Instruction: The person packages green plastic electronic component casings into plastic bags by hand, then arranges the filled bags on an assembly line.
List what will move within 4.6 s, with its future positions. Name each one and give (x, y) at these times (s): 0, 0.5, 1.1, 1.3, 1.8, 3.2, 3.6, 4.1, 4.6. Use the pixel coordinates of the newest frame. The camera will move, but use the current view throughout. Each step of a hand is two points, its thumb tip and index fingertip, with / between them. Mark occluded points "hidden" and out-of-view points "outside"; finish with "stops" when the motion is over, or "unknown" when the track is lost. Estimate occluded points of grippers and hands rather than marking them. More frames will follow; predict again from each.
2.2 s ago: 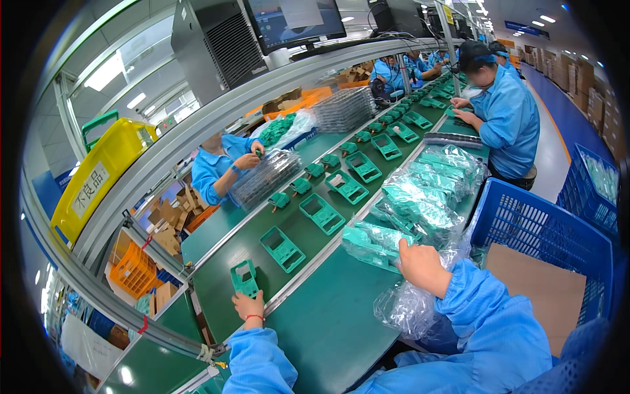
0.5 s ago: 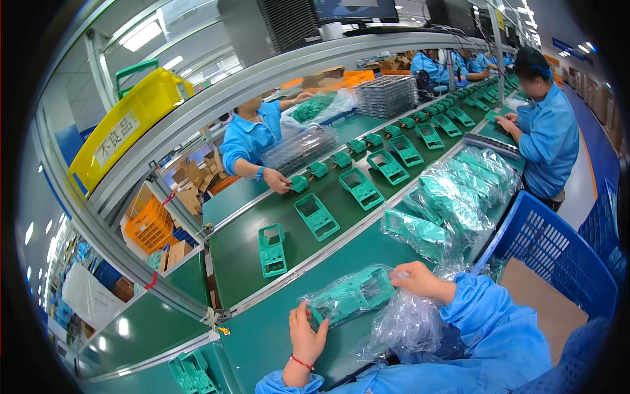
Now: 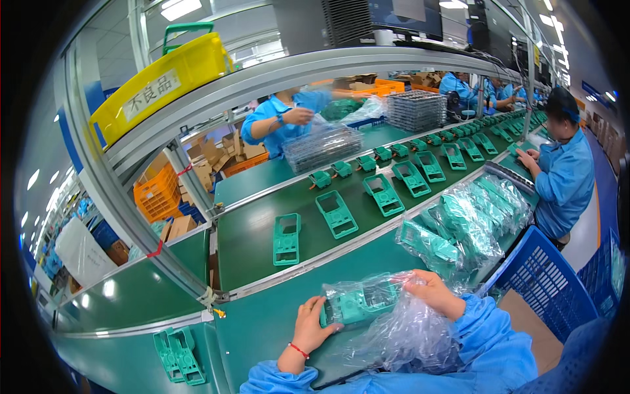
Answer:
green plastic casing: (360, 301) (289, 278) (232, 300) (225, 303) (237, 307) (290, 250) (329, 250) stops
green plastic casing: (429, 245) (429, 245) (429, 245) (429, 245) (429, 245) (432, 243) (370, 278) (374, 304) (367, 310)
bunch of clear plastic bags: (411, 338) (428, 327) (406, 335) (406, 332) (405, 334) (436, 309) (418, 329) (416, 332) (419, 344)
left hand: (341, 325)/(324, 297) (319, 315)/(310, 303) (306, 307)/(303, 304) (307, 309)/(298, 304) (298, 308)/(291, 302) (282, 270)/(275, 255) (325, 277)/(330, 266) (346, 339)/(343, 290) (349, 339)/(352, 306)
right hand: (405, 287)/(401, 287) (425, 296)/(423, 287) (398, 320)/(401, 308) (398, 320)/(401, 309) (398, 320)/(401, 308) (447, 271)/(463, 241) (424, 294)/(420, 269) (417, 287)/(419, 279) (410, 296)/(410, 289)

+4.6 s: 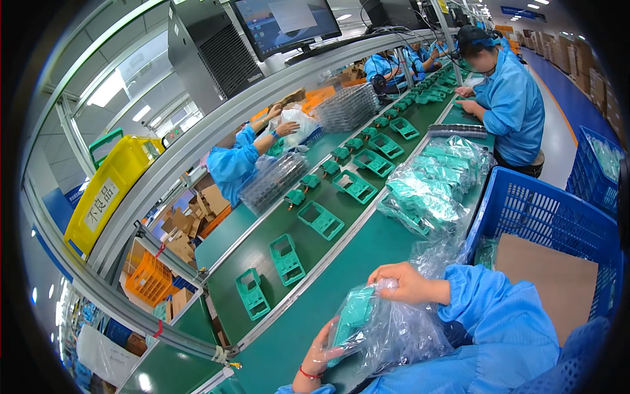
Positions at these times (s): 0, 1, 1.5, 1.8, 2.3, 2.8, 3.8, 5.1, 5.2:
green plastic casing: (352, 317) (307, 311) (308, 314) (319, 312) (329, 310) (326, 313) (231, 306) (240, 299) (240, 299)
green plastic casing: hidden hidden hidden hidden hidden hidden hidden (382, 235) (379, 251)
bunch of clear plastic bags: (407, 333) (406, 341) (406, 341) (398, 346) (395, 345) (396, 344) (402, 332) (428, 309) (431, 329)
left hand: (343, 349)/(338, 318) (303, 335)/(311, 318) (318, 340)/(309, 315) (323, 338)/(326, 320) (340, 344)/(308, 314) (335, 341)/(302, 312) (250, 309)/(227, 304) (348, 293)/(343, 282) (327, 288)/(321, 277)
right hand: (378, 293)/(376, 286) (384, 315)/(377, 303) (382, 314)/(375, 300) (383, 319)/(355, 291) (381, 320)/(356, 282) (377, 324)/(346, 293) (382, 299)/(375, 266) (416, 267)/(407, 256) (406, 290)/(391, 283)

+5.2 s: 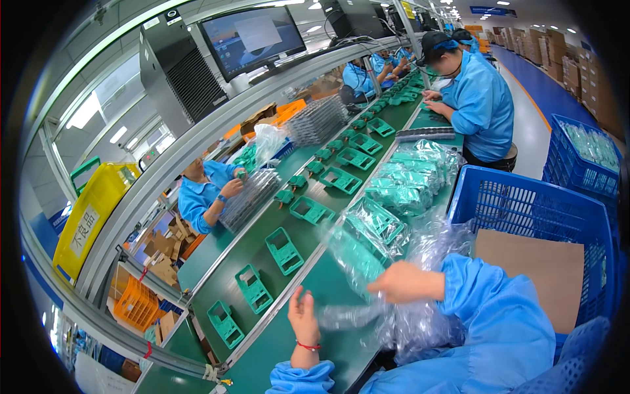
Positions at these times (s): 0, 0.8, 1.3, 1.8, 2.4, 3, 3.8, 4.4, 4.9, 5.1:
green plastic casing: (225, 324) (225, 324) (225, 324) (225, 324) (225, 324) (225, 324) (225, 324) (243, 297) stops
green plastic casing: (356, 256) (278, 320) (283, 324) (314, 323) (285, 318) (210, 319) (211, 320) (215, 327) stops
green plastic casing: hidden (354, 248) (354, 248) (354, 248) (354, 248) (354, 248) (354, 248) (354, 248) (353, 250) (344, 269)
bunch of clear plastic bags: (418, 325) (376, 310) (388, 343) (391, 344) (387, 345) (387, 341) (387, 336) (385, 342) (401, 352) (395, 353)
left hand: (310, 297)/(303, 287) (279, 355)/(276, 349) (291, 359)/(281, 350) (341, 362)/(301, 340) (315, 356)/(298, 337) (240, 339)/(208, 337) (230, 325)/(207, 323) (254, 312)/(241, 307) (378, 300)/(376, 288) (348, 310)/(344, 305)
right hand: (388, 291)/(372, 285) (377, 275)/(376, 265) (404, 337)/(393, 335) (401, 337)/(384, 332) (400, 337)/(389, 333) (400, 336)/(391, 331) (400, 335)/(392, 333) (397, 338)/(388, 334) (394, 348)/(383, 342) (390, 345)/(366, 336)

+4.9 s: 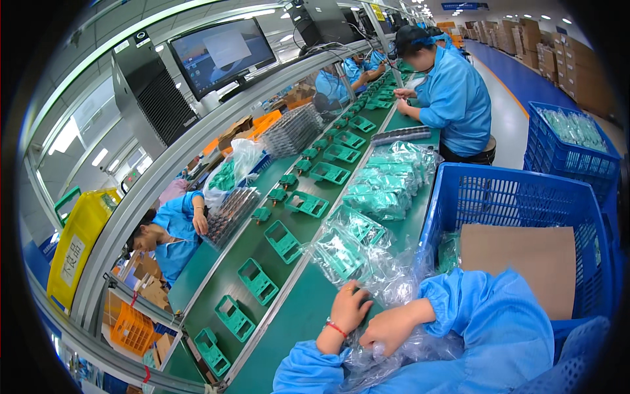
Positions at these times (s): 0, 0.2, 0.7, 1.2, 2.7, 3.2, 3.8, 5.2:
green plastic casing: (340, 257) (333, 277) (309, 334) (303, 334) (261, 340) (260, 343) (268, 341) (272, 340)
bunch of clear plastic bags: (399, 355) (393, 356) (378, 338) (372, 343) (360, 350) stops
left hand: (370, 304)/(367, 293) (341, 317)/(337, 312) (266, 364)/(254, 361) (298, 371)/(294, 358) (282, 363)/(268, 346) (272, 363)/(272, 347) (279, 355)/(244, 354) (283, 358)/(266, 350)
right hand: (390, 351)/(379, 346) (386, 349)/(362, 341) (356, 312)/(332, 283) (349, 323)/(336, 313) (373, 339)/(366, 334) (370, 336)/(363, 328) (368, 334)/(361, 325) (366, 332)/(362, 331)

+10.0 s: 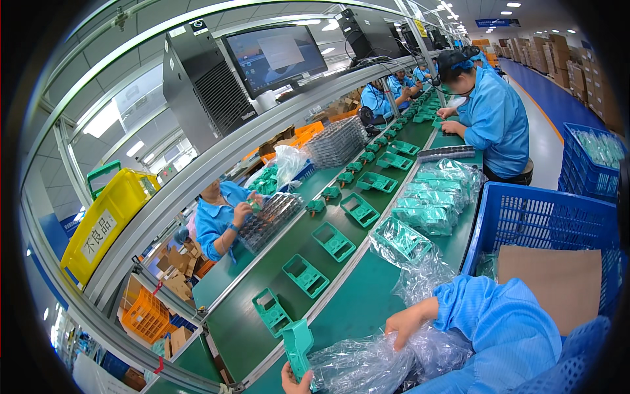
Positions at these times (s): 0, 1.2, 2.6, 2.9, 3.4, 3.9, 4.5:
green plastic casing: (402, 240) (402, 240) (402, 240) (402, 240) (394, 250) (353, 322) (347, 323)
bunch of clear plastic bags: (390, 360) (391, 360) (389, 365) (403, 365) (444, 350) (428, 349) (414, 342)
right hand: (399, 349)/(392, 347) (399, 349)/(393, 347) (398, 348)/(392, 347) (394, 351)/(383, 346) (429, 341)/(421, 334) (414, 327)/(382, 299) (389, 316)/(375, 297)

